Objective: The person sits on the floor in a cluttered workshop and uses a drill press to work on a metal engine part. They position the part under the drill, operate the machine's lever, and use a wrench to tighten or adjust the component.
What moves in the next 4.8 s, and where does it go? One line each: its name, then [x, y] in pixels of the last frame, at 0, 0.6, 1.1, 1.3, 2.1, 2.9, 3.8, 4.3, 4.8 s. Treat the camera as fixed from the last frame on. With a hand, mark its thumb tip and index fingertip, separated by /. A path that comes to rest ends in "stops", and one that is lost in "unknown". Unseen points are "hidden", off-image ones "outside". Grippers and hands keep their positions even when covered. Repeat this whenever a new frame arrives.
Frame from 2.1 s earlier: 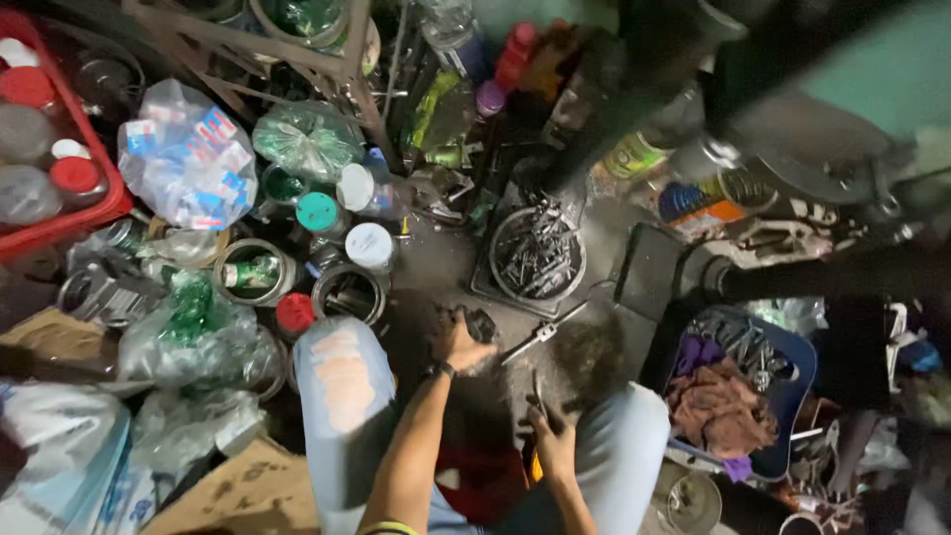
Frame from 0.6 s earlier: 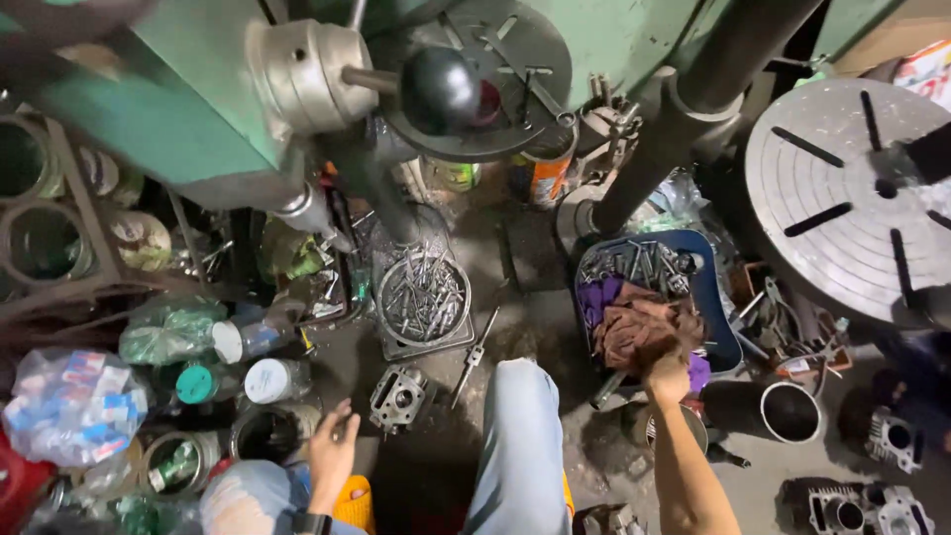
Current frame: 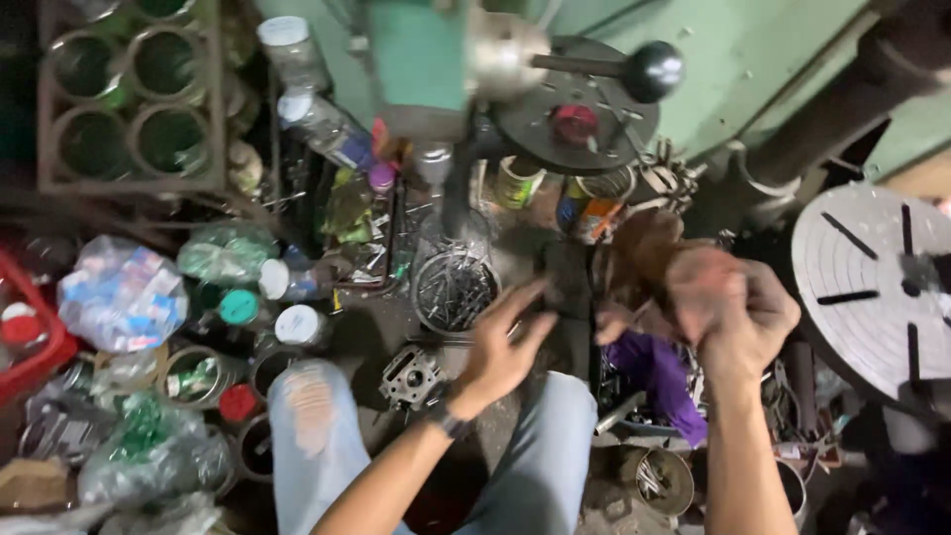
reddish-brown rag: [669, 282] [489, 394] [425, 358] [434, 339] [452, 385] [454, 354] [459, 349] [440, 386] [443, 375]
left hand: [545, 318]/[542, 281] [474, 361]/[474, 356] [371, 341]/[359, 353] [420, 334]/[402, 279] [415, 375]/[440, 363] [421, 352]/[427, 356] [451, 370]/[454, 346] [398, 381]/[430, 392] [418, 400]/[444, 375]
right hand: [718, 273]/[708, 275] [484, 338]/[492, 334] [478, 339]/[483, 343] [456, 305]/[476, 315] [616, 152]/[633, 158] [483, 387]/[498, 365] [476, 369]/[469, 376] [655, 187]/[656, 183] [576, 270]/[583, 268]

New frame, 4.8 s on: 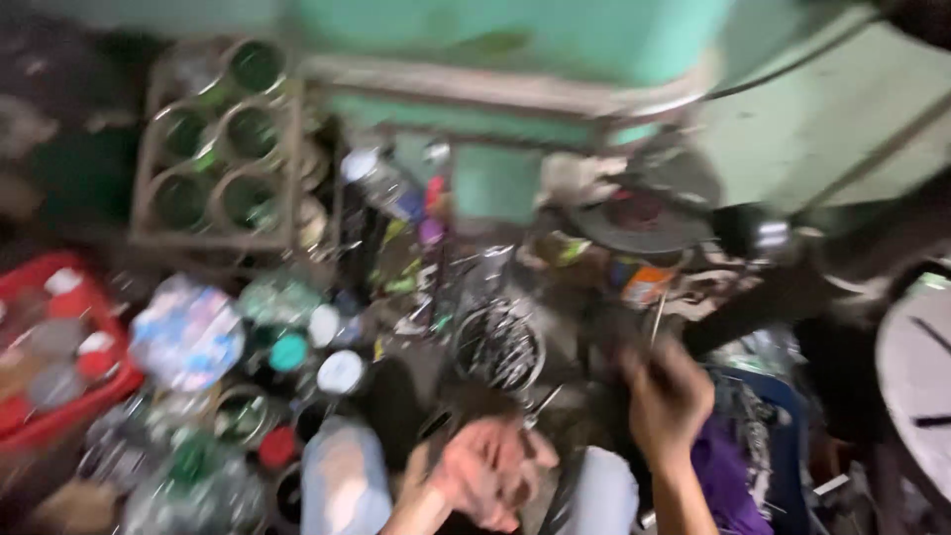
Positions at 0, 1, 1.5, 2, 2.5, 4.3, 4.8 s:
reddish-brown rag: [487, 461] [437, 483] [445, 491] [438, 491] [465, 438] [709, 446] [709, 446]
engine valve: [657, 322] [445, 464] [453, 454] [447, 456] [500, 460] hidden hidden
left hand: [460, 485]/[487, 456] outside/[392, 508] [379, 534]/[403, 495] [370, 509]/[394, 469] [412, 455]/[416, 444] [473, 385]/[473, 364] [445, 260]/[417, 232]
right hand: [629, 356]/[636, 354] [421, 532]/[423, 506] [427, 518]/[439, 501] [426, 515]/[446, 512] [457, 505]/[463, 481] [779, 528]/outside unknown

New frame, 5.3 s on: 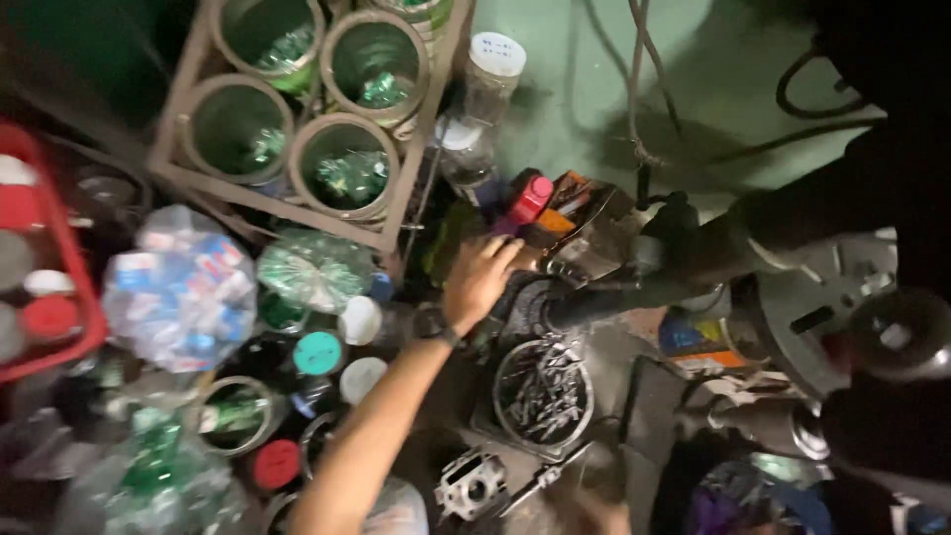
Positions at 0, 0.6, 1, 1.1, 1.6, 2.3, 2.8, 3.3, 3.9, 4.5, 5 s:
metal engine cylinder head: [471, 484] [471, 484] [471, 484] [471, 484] [471, 484] [471, 484] [471, 484] [482, 468] [492, 515] outside outside
engine valve: hidden hidden hidden hidden [535, 317] [513, 334] hidden hidden hidden outside outside
engine valve: hidden [610, 285] [602, 281] [602, 282] [591, 286] [562, 294] [594, 444] outside outside outside outside
brown oil squeeze bottle with nozzle: [516, 256] hidden hidden hidden hidden hidden [559, 360] [627, 358] [712, 356] stops
left hand: [508, 263]/[518, 242] [467, 197]/[485, 163] [470, 196]/[486, 167] [471, 197]/[487, 166] [468, 194]/[484, 161] [450, 213]/[458, 186] [515, 302]/[493, 272] [472, 444]/[464, 437] [520, 486]/[501, 441] outside/[479, 521] outside
right hand: [585, 501]/[575, 482] [570, 323]/[562, 310] [566, 320]/[557, 308] [565, 319]/[557, 307] [559, 323]/[549, 310] [534, 341]/[522, 324] outside outside outside outside outside

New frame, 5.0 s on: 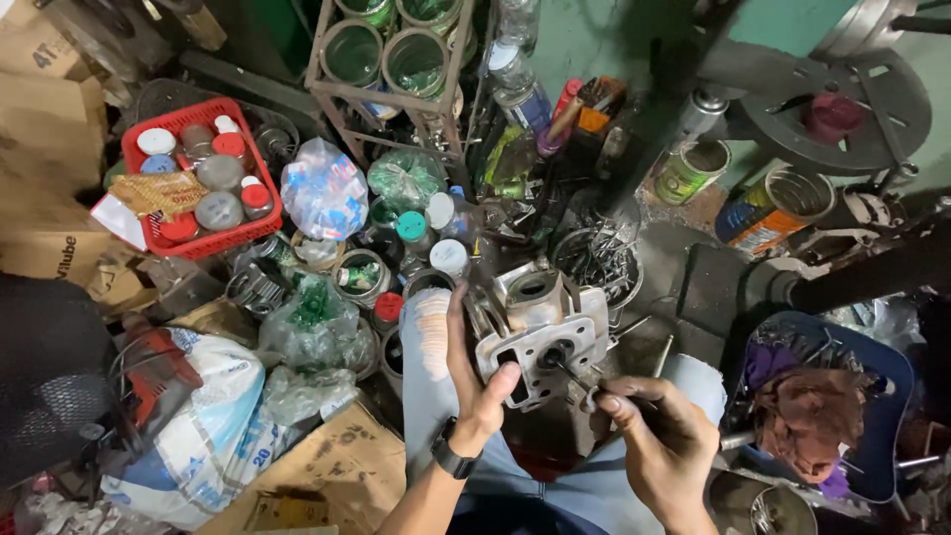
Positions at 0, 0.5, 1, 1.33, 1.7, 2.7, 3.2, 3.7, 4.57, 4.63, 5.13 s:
metal engine cylinder head: [541, 339] [536, 337] [530, 339] [526, 334] [521, 336] [531, 342] [529, 342] [531, 351] [574, 349] [596, 354] [654, 402]
engine valve: [578, 382] [573, 368] [563, 357] [545, 341] hidden hidden hidden hidden hidden hidden hidden
engine valve: [661, 360] [659, 355] [656, 356] [602, 368] [557, 378] [551, 348] [551, 351] hidden hidden hidden hidden
left hand: [512, 367]/[465, 281] [516, 363]/[464, 284] [517, 354]/[466, 290] [512, 336]/[475, 292] [488, 329]/[493, 313] [504, 337]/[503, 312] [502, 337]/[499, 313] [510, 349]/[496, 316] [523, 358]/[535, 334] [541, 369]/[548, 334] [623, 388]/[649, 351]
right hand: [611, 400]/[613, 391] [599, 385]/[600, 374] [585, 365]/[585, 348] [559, 373]/[552, 352] [597, 404]/[568, 370] [576, 378]/[563, 361] [575, 374]/[561, 360] [572, 384]/[556, 344] [564, 461]/[651, 390] [561, 497]/[641, 421] unknown

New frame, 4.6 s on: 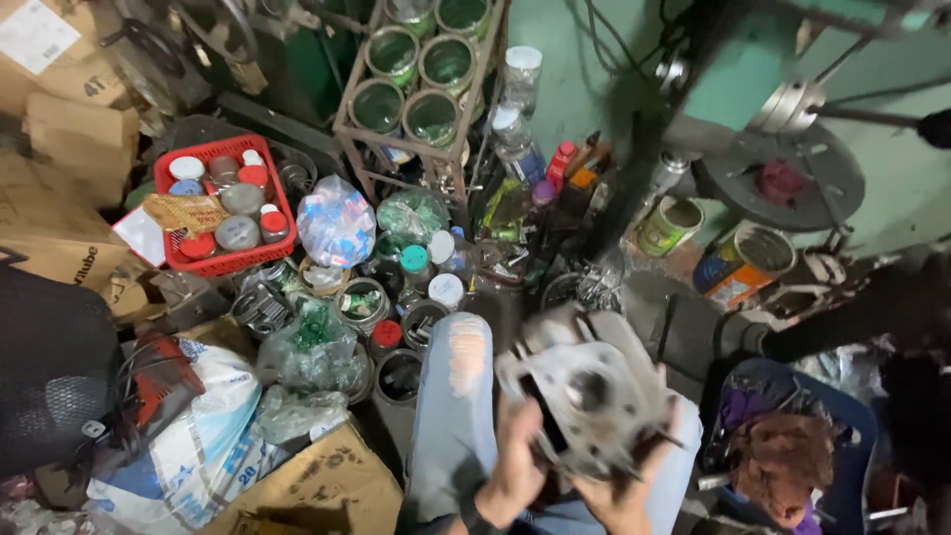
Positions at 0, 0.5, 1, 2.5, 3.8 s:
metal engine cylinder head: [582, 392] [631, 446] [609, 408] [605, 307] [607, 305]
left hand: [530, 406]/[537, 374] [606, 432]/[632, 398] [574, 358]/[583, 349] [582, 260]/[589, 265] [582, 260]/[589, 271]

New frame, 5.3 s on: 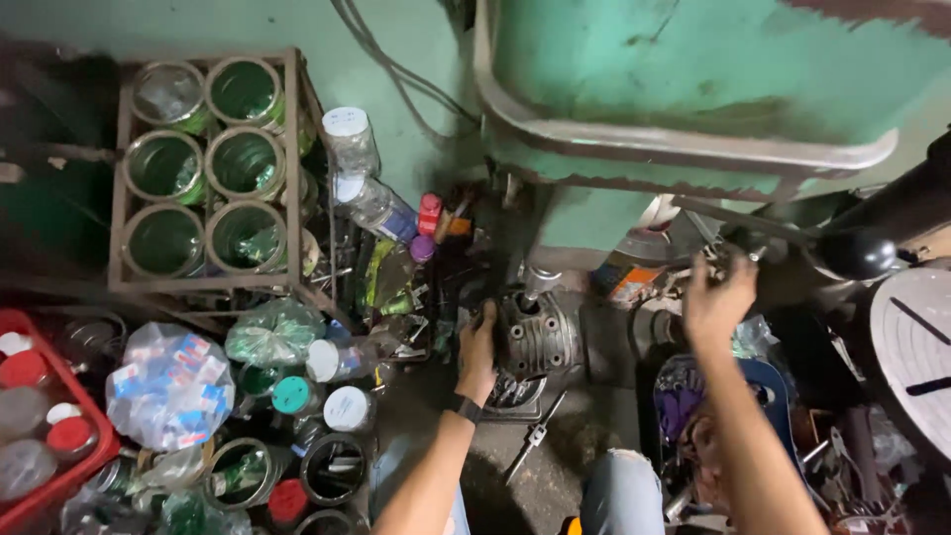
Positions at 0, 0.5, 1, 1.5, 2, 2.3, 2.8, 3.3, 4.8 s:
metal engine cylinder head: [535, 336] [539, 337] [536, 337] [533, 339] [534, 342] [533, 343] [537, 344] [528, 341] [515, 350]
steel combination wrench: [704, 235] [709, 246] [719, 262] [585, 376] [579, 339] [490, 377] [467, 367] [726, 414] hidden
left hand: [487, 306]/[498, 305] [490, 304]/[499, 301] [490, 308]/[491, 309] [488, 309]/[496, 310] [489, 311]/[498, 310] [485, 313]/[492, 315] [482, 323]/[476, 330] [477, 313]/[488, 311] [480, 314]/[491, 312]
right hand: [702, 258]/[722, 256] [727, 264]/[722, 268] [735, 295]/[721, 287] [624, 424]/[619, 433] [626, 354]/[631, 358] [476, 415]/[462, 408] [450, 384]/[440, 378] [686, 433]/[688, 414] [502, 322]/[504, 284]

